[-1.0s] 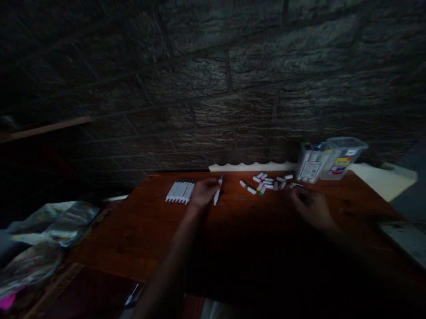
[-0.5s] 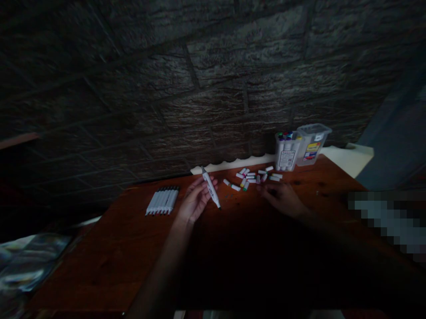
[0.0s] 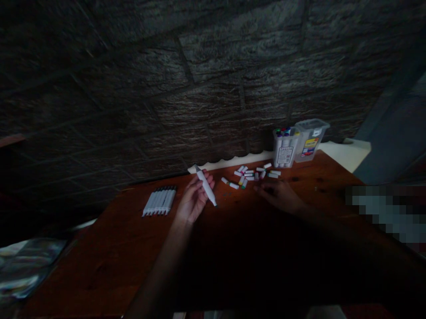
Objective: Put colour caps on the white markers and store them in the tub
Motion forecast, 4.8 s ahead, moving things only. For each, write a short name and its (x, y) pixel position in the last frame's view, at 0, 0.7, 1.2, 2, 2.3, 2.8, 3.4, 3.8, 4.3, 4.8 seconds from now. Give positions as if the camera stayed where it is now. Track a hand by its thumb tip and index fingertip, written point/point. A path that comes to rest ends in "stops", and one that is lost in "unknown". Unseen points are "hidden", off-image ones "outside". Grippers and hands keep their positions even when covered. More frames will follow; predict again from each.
white marker with green tip: (206, 186) (207, 183) (212, 185) (212, 185) (211, 184) (212, 184) (224, 187) (224, 186) (233, 192) (236, 191)
white cap with green end: hidden (250, 185) (251, 189) (240, 199) (240, 199) (239, 198) (241, 197) (242, 194) (254, 197) (257, 198)
left hand: (203, 182)/(202, 168) (203, 178)/(201, 170) (208, 181)/(207, 174) (208, 181)/(205, 176) (207, 181)/(204, 177) (208, 181)/(204, 178) (222, 188)/(218, 182) (221, 187)/(218, 181) (228, 193)/(228, 185) (229, 192)/(227, 185)
right hand: (259, 189)/(263, 196) (254, 192)/(253, 192) (255, 191)/(249, 184) (246, 204)/(240, 200) (246, 205)/(240, 201) (246, 206)/(239, 199) (245, 203)/(240, 197) stops

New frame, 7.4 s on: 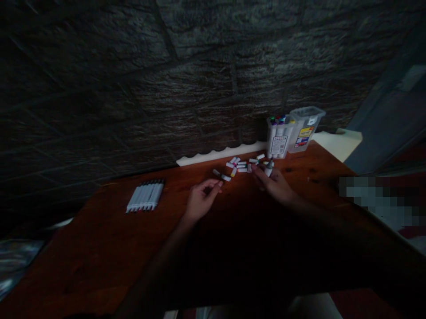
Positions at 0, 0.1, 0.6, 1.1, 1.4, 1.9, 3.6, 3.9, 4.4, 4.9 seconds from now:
white marker with green tip: (268, 173) (270, 172) (271, 173) (263, 161) (257, 171) (251, 176) (262, 176) (273, 178) (264, 170) (308, 93)
white cap with green end: hidden hidden hidden hidden (264, 190) hidden hidden (265, 190) (253, 185) hidden
white cap with green end: (226, 178) (226, 178) (226, 178) (226, 178) (227, 185) (218, 175) (266, 170) (280, 169) (279, 149) (326, 70)
left hand: (222, 185)/(222, 187) (221, 185)/(222, 188) (222, 187)/(224, 190) (222, 184)/(226, 173) (227, 188)/(230, 184) (219, 181)/(218, 174) (215, 180)/(216, 174) stops
right hand: (252, 167)/(258, 181) (254, 164)/(260, 179) (255, 170)/(261, 180) (257, 163)/(253, 165) (255, 165)/(247, 173) (248, 176)/(240, 178) (274, 164)/(259, 184) (278, 156)/(277, 180) (271, 148)/(267, 164) (308, 79)/(310, 86)

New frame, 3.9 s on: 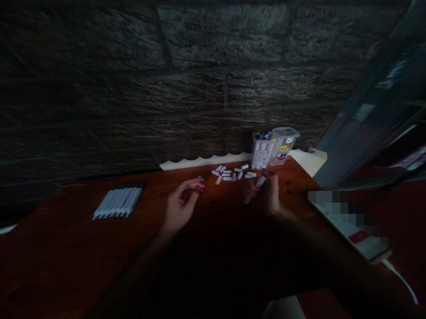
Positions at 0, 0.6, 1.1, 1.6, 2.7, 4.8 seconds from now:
white marker with green tip: (254, 190) (247, 181) (286, 117) (268, 138) (266, 140) (264, 148)
white cap with green end: (247, 200) (236, 194) hidden hidden hidden hidden
white cap with green end: (261, 181) (261, 163) (300, 103) hidden (270, 132) (268, 138)
right hand: (260, 170)/(258, 192) (254, 161)/(251, 175) (287, 107)/(288, 112) (265, 133)/(267, 137) (269, 128)/(269, 128) (267, 132)/(268, 130)

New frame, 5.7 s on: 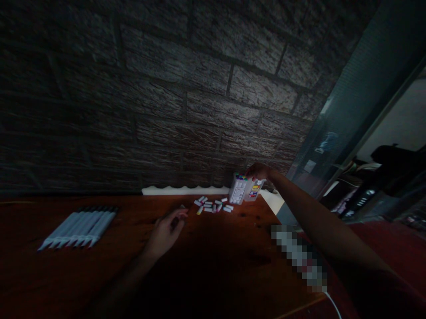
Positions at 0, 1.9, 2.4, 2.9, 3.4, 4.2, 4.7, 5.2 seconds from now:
white marker with pink tip: (104, 227) (104, 227) (104, 227) (104, 227) (104, 227) (104, 227) (104, 227) (131, 222)
left hand: (183, 218)/(188, 213) (183, 218)/(188, 214) (183, 218)/(188, 214) (183, 218)/(188, 214) (183, 219)/(188, 215) (183, 219)/(188, 214) (183, 220)/(190, 214) (130, 215)/(129, 213)
right hand: (248, 179)/(246, 179) (238, 179)/(240, 177) (239, 177)/(241, 178) (239, 173)/(240, 175) (241, 177)/(241, 177) (237, 177)/(235, 182) (236, 175)/(237, 177) (245, 167)/(246, 169)

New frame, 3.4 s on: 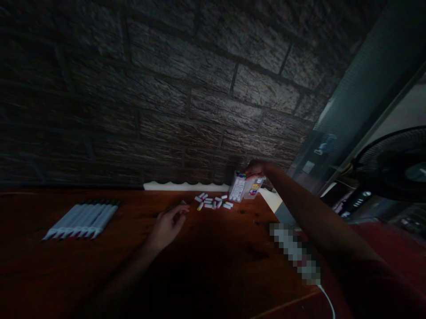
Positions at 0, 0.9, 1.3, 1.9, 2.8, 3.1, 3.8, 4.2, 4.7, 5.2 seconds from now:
white marker with pink tip: (107, 219) (107, 219) (107, 219) (133, 215) (170, 209) (177, 206) (177, 210) (182, 211) stops
left hand: (184, 213)/(189, 210) (184, 214)/(189, 209) (184, 215)/(191, 210) (132, 208)/(131, 207) (170, 207)/(169, 200) (177, 204)/(176, 196) (179, 206)/(175, 200) (183, 207)/(180, 202) stops
right hand: (241, 175)/(241, 175) (237, 175)/(235, 180) (236, 173)/(237, 175) (246, 165)/(247, 167) (229, 209)/(225, 213) (225, 213)/(221, 219) (222, 215)/(219, 221) (220, 219)/(216, 218) (212, 211)/(216, 201) (214, 211)/(216, 203)

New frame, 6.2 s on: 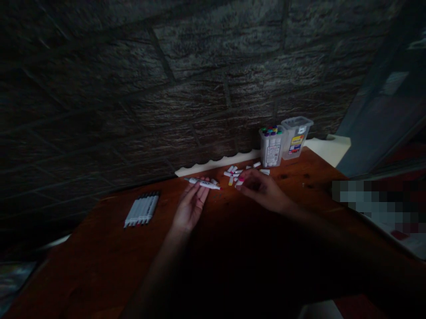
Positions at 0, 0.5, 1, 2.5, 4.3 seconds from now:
white marker with pink tip: (204, 183) (208, 183) (210, 184) (222, 190) (249, 168)
white cap with pink end: (240, 181) (233, 188) (232, 189) (244, 197) hidden
left hand: (199, 184)/(199, 179) (204, 185)/(203, 178) (208, 187)/(206, 179) (220, 190)/(223, 185) unknown
right hand: (239, 187)/(240, 181) (235, 192)/(236, 186) (233, 196)/(234, 191) (233, 199)/(227, 195) (248, 173)/(241, 176)

